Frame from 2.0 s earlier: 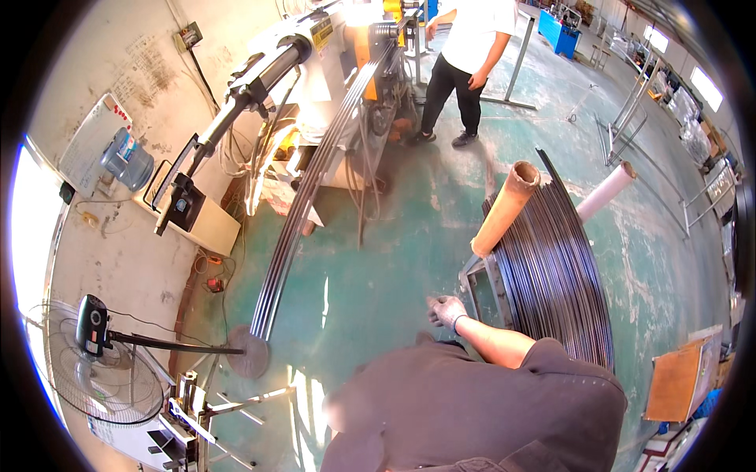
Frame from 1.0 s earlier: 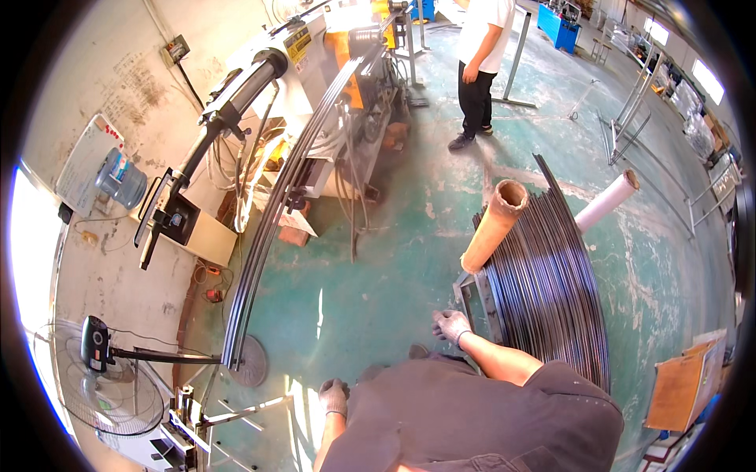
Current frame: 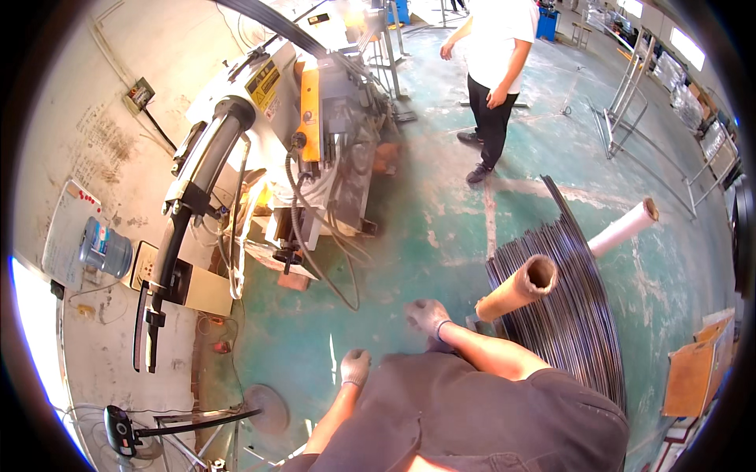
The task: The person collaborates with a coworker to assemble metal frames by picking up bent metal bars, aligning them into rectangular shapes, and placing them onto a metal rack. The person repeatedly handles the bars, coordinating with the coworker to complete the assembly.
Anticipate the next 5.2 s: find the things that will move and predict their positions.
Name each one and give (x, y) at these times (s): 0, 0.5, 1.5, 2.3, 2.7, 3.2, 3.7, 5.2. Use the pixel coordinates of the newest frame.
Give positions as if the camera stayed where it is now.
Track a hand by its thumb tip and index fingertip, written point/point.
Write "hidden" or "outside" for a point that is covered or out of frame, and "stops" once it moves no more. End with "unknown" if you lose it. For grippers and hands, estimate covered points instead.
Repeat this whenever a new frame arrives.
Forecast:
left hand: (367, 353)/(368, 353) (390, 280)/(388, 279) (383, 30)/(383, 27) (449, 137)/(450, 139) (480, 130)/(480, 132) (524, 107)/(525, 109) (576, 111)/(576, 114) (663, 182)/(660, 184)
right hand: (406, 305)/(408, 314) (397, 223)/(398, 236) (457, 168)/(458, 175) (510, 167)/(514, 171) (544, 192)/(556, 189) (550, 206)/(549, 206) (536, 218)/(533, 224) (666, 224)/(664, 224)

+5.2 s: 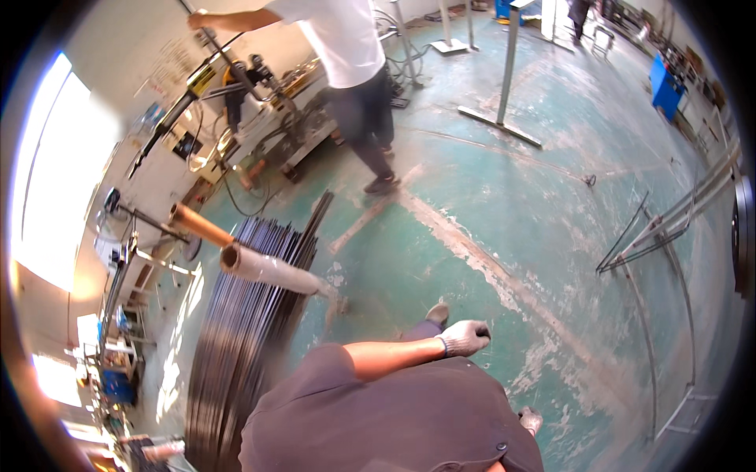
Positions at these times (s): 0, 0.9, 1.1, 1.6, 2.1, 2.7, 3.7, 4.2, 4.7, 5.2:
bundle of bent black metal bars: (230, 65) (230, 65) (230, 65) (230, 65) (230, 65) (230, 65) (230, 65) (494, 359) (515, 392) (485, 335)
single U-shaped black metal bar: hidden hidden hidden hidden hidden hidden hidden hidden (512, 395) (503, 416)
left hand: (490, 340)/(489, 337) (410, 376)/(412, 371) (401, 401)/(401, 395) (400, 424)/(402, 418) (412, 431)/(415, 426) (423, 410)/(424, 402) (372, 257)/(363, 247) (395, 201)/(373, 191) (397, 163)/(383, 165) (396, 185)/(389, 187)
right hand: (521, 411)/(522, 408) (509, 373)/(513, 368) (519, 375)/(523, 371) (508, 444)/(514, 439) (539, 449)/(544, 444) (632, 419)/(647, 415) (678, 397)/(680, 397) (687, 379)/(691, 384) (687, 384)/(686, 395) (661, 431)/(654, 433)

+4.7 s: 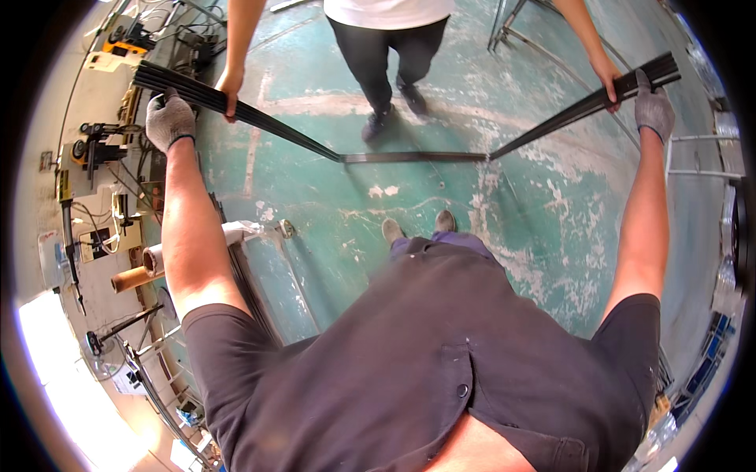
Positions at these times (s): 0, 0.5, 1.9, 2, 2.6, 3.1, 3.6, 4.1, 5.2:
bundle of bent black metal bars: (413, 157) (412, 159) (412, 159) (412, 159) (412, 159) (412, 159) (412, 159) (412, 159) (449, 145)
single U-shaped black metal bar: (413, 162) (418, 186) (435, 425) (424, 402) (375, 339) (375, 259) (409, 171) (428, 149) hidden
left hand: (172, 86)/(170, 97) (180, 98)/(182, 104) (398, 438)/(397, 435) (358, 436)/(355, 434) (268, 403)/(265, 400) (204, 271)/(202, 267) (212, 150)/(211, 150) (211, 135)/(210, 133) (219, 132)/(215, 137)
right hand: (640, 70)/(652, 88) (650, 123)/(646, 133) outside/(430, 469) (442, 429)/(450, 413) (482, 119)/(489, 103) (608, 128)/(607, 138) (626, 121)/(624, 134) (629, 118)/(626, 131) (617, 104)/(621, 116)

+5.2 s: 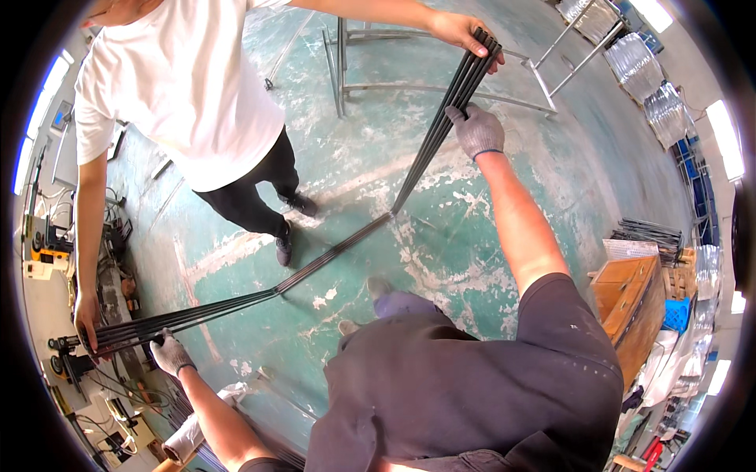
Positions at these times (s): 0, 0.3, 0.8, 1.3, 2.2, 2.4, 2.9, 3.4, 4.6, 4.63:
left hand: (163, 331)/(162, 335) (197, 336)/(192, 335) (253, 311)/(244, 309) (253, 304)/(248, 302) (260, 298)/(252, 295) (261, 299)/(252, 296) (263, 298)/(254, 295) (311, 327)/(302, 327) (299, 379)/(294, 375) (295, 379)/(291, 374)
right hand: (449, 108)/(461, 113) (438, 152)/(451, 147) (403, 218)/(414, 203) (396, 208)/(398, 201) (402, 206)/(403, 199) (403, 207)/(404, 199) (407, 210)/(407, 199) (404, 244)/(405, 234) (427, 295)/(428, 291) (427, 296)/(428, 294)

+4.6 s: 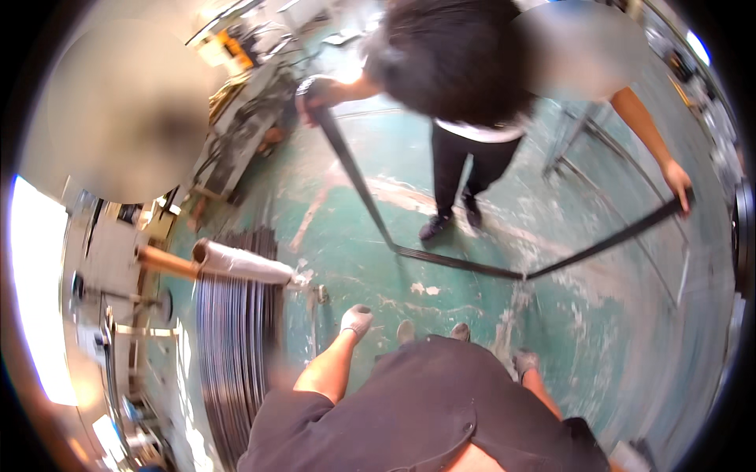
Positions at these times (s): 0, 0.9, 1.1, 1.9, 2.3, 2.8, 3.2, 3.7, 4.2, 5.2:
bundle of bent black metal bars: (461, 264) (461, 264) (461, 264) (459, 268) (463, 265) (481, 262) (548, 245) (576, 196) (544, 108) (494, 43)
left hand: (367, 318)/(365, 312) (377, 319)/(378, 312) (375, 322)/(375, 315) (311, 183)/(301, 165) (315, 170)/(311, 169) (352, 126)/(352, 126) (398, 67)/(395, 71) (482, 47)/(480, 47) (530, 11)/(537, 17) outside
right hand: (512, 349)/(513, 348) (512, 352)/(516, 351) (512, 348)/(515, 346) (655, 196)/(653, 187) (659, 204)/(655, 215) (649, 195)/(645, 212) (686, 152)/(685, 163) (603, 9)/(612, 25) outside outside

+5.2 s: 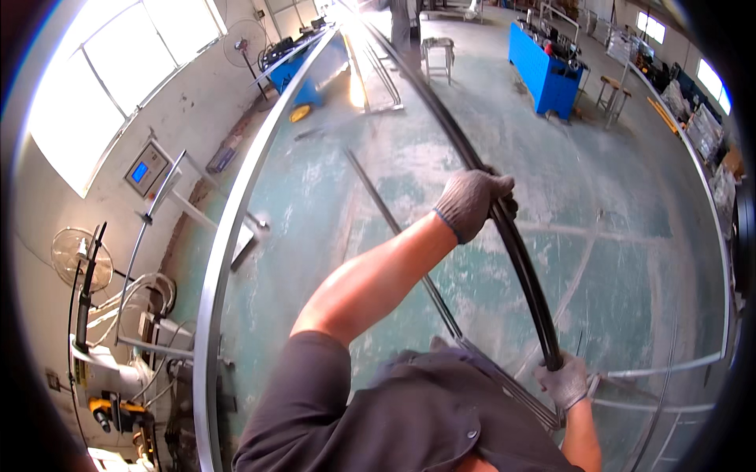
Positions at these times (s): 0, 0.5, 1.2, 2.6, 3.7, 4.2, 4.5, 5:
bundle of bent black metal bars: (508, 383) (441, 154) (393, 71) hidden hidden hidden hidden hidden
left hand: (509, 188)/(502, 193) (380, 65)/(380, 67) (327, 133)/(325, 140) (410, 331)/(410, 337) outside outside outside unknown
right hand: (536, 369)/(543, 371) (446, 123)/(455, 122) (346, 45)/(351, 45) (376, 220)/(379, 216) outside outside outside outside

